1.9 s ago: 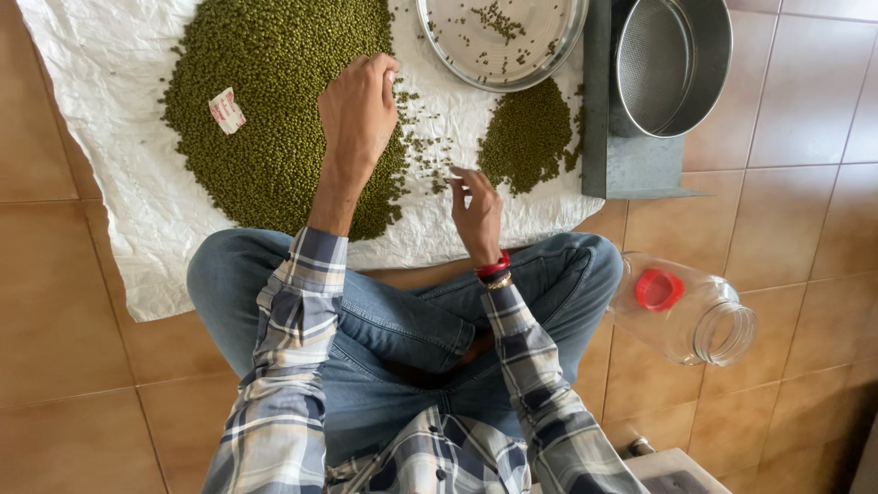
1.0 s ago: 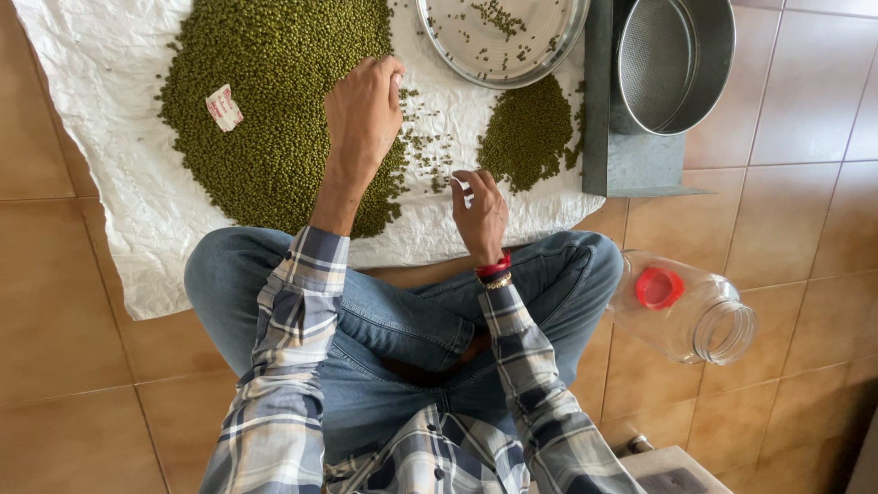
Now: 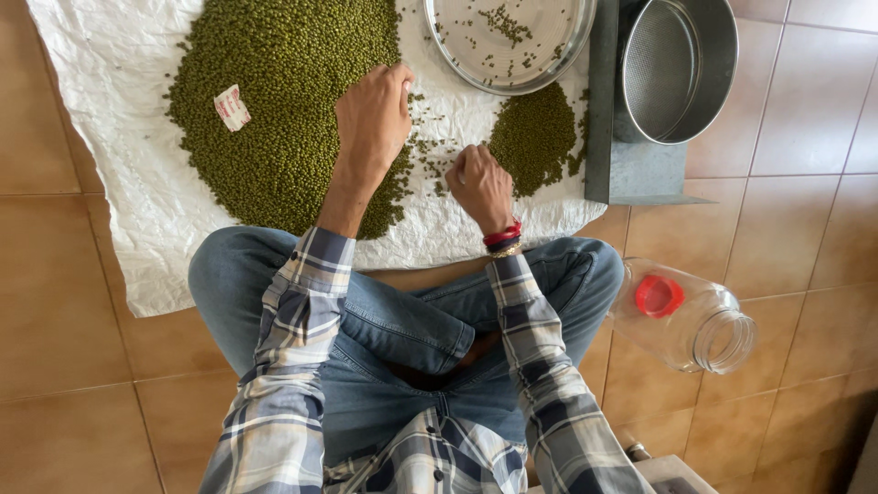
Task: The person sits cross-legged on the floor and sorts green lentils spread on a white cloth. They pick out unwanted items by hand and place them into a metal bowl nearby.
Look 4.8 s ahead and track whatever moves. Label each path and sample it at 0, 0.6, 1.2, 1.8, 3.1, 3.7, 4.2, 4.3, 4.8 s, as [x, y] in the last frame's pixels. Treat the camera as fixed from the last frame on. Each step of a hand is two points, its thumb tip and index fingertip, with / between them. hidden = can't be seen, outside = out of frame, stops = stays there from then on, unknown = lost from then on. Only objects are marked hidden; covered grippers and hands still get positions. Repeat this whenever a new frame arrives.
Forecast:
scattered green lentils: [432, 158] [432, 157] [432, 157] [431, 158] hidden [432, 153] [426, 158] [425, 158] [442, 178]
right hand: [457, 163]/[466, 166] [513, 79]/[517, 75] [455, 187]/[459, 188] [451, 177]/[460, 181] [414, 142]/[419, 137] [516, 58]/[518, 43] [423, 127]/[413, 111] [427, 148]/[416, 132] [458, 192]/[451, 180]

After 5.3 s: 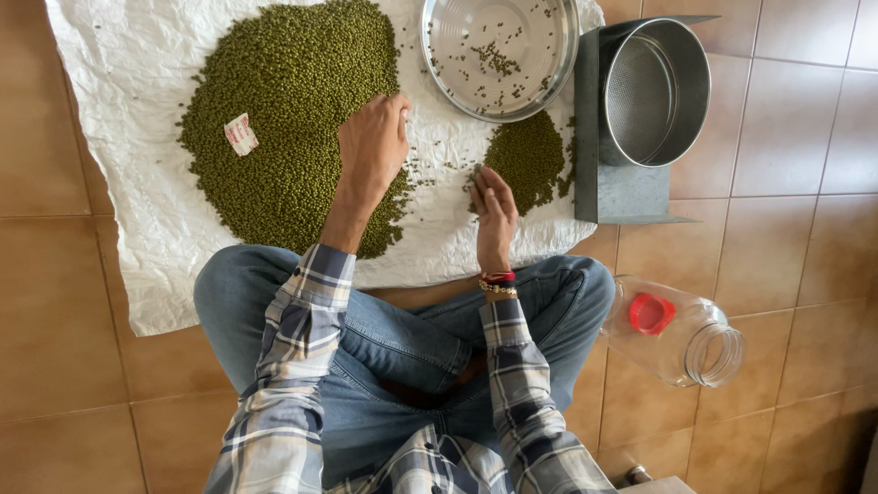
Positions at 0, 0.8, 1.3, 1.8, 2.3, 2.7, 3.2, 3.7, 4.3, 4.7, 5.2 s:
scattered green lentils: [473, 192] hidden hidden hidden hidden hidden hidden hidden hidden [390, 235] [421, 226]
right hand: [487, 191]/[486, 171] [470, 160]/[468, 141] [447, 150]/[451, 138] [414, 144]/[417, 139] [497, 84]/[497, 86] [424, 142]/[437, 110] [411, 178]/[428, 143] [408, 204]/[432, 167] [403, 231]/[423, 192] [395, 247]/[382, 230] [444, 229]/[438, 216]

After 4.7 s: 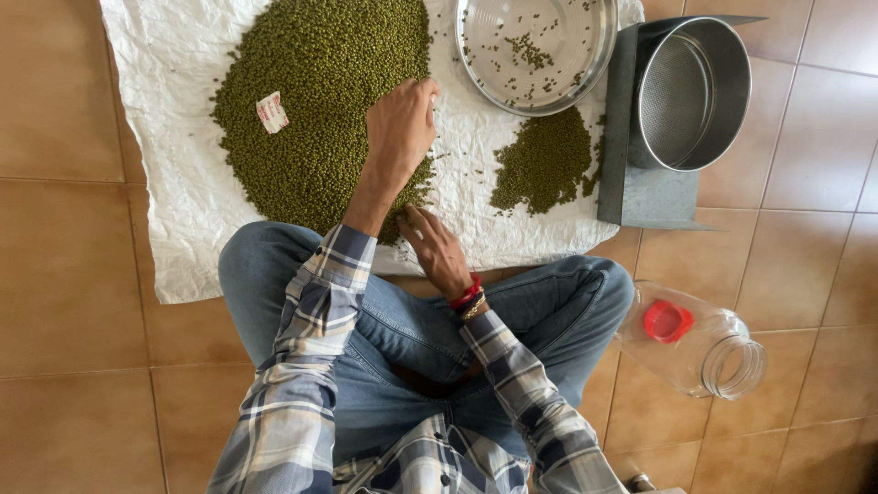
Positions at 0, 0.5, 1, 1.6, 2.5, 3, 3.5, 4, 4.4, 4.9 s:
scattered green lentils: [409, 220] [440, 213] [443, 213] [449, 214] [446, 213] [447, 212] [446, 211] [445, 212] [446, 211] [445, 204]
right hand: [413, 232]/[401, 213] [463, 218]/[458, 204] [471, 230]/[466, 211] [488, 230]/[483, 211] [472, 220]/[480, 220] [474, 225]/[479, 221] [469, 224]/[473, 221] [409, 260]/[408, 252] [424, 249]/[421, 238] [411, 231]/[413, 228]

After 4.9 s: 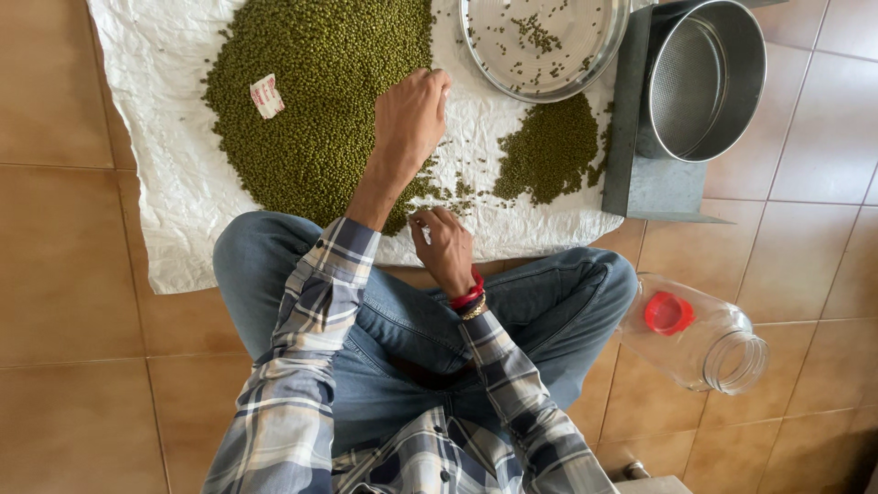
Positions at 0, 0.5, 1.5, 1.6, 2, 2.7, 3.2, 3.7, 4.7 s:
scattered green lentils: [450, 196] [438, 201] [457, 193] [457, 193] [457, 193] [448, 189] [446, 184] [438, 182] [460, 189]
right hand: [415, 223]/[417, 220] [451, 204]/[453, 207] [488, 144]/[479, 151] [523, 114]/[510, 130] [531, 107]/[525, 104] [457, 163]/[463, 163] [452, 159]/[455, 157] [444, 160]/[450, 159] [513, 92]/[514, 88]

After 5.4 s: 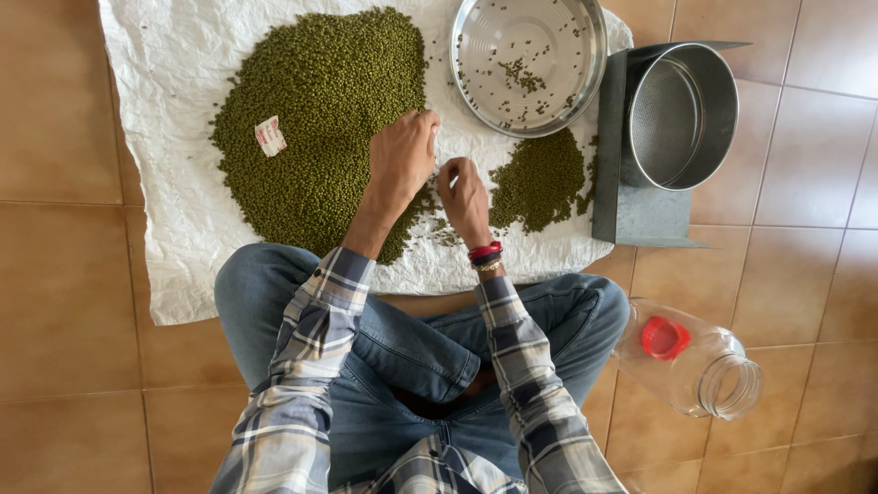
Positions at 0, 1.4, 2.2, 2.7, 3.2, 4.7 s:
scattered green lentils: [442, 224] [448, 222] [448, 222] [450, 216] [463, 210] hidden
right hand: [443, 171]/[448, 170] [495, 173]/[497, 166] [532, 110]/[533, 106] [430, 234]/[417, 231] [479, 210]/[480, 194] [443, 200]/[470, 161]

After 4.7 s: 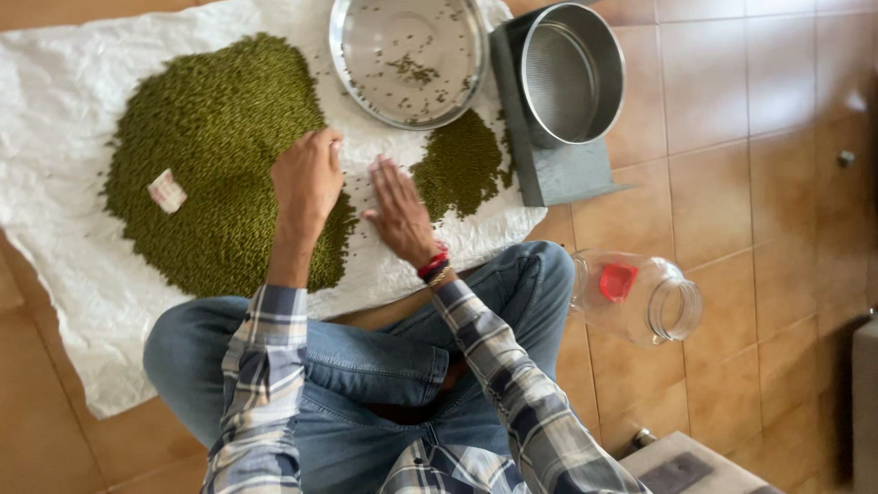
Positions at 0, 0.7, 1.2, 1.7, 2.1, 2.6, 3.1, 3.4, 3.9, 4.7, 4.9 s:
scattered green lentils: hidden hidden hidden hidden hidden hidden hidden hidden [362, 257] [386, 229] [387, 229]
left hand: [334, 148]/[334, 140] [343, 164]/[343, 159] [368, 252]/[368, 244] [375, 304]/[377, 288] [387, 319]/[388, 303] [400, 327]/[397, 314] [381, 279]/[378, 267] [326, 226]/[321, 215] [319, 209]/[314, 204] stops
right hand: [364, 210]/[378, 165] [373, 229]/[382, 186] [397, 265]/[404, 222] [430, 255]/[438, 219] [429, 276]/[420, 267] [456, 251]/[441, 244] [455, 222]/[446, 209] [388, 291]/[381, 273] [383, 249]/[363, 244] [413, 235]/[416, 230] [403, 218]/[405, 216]

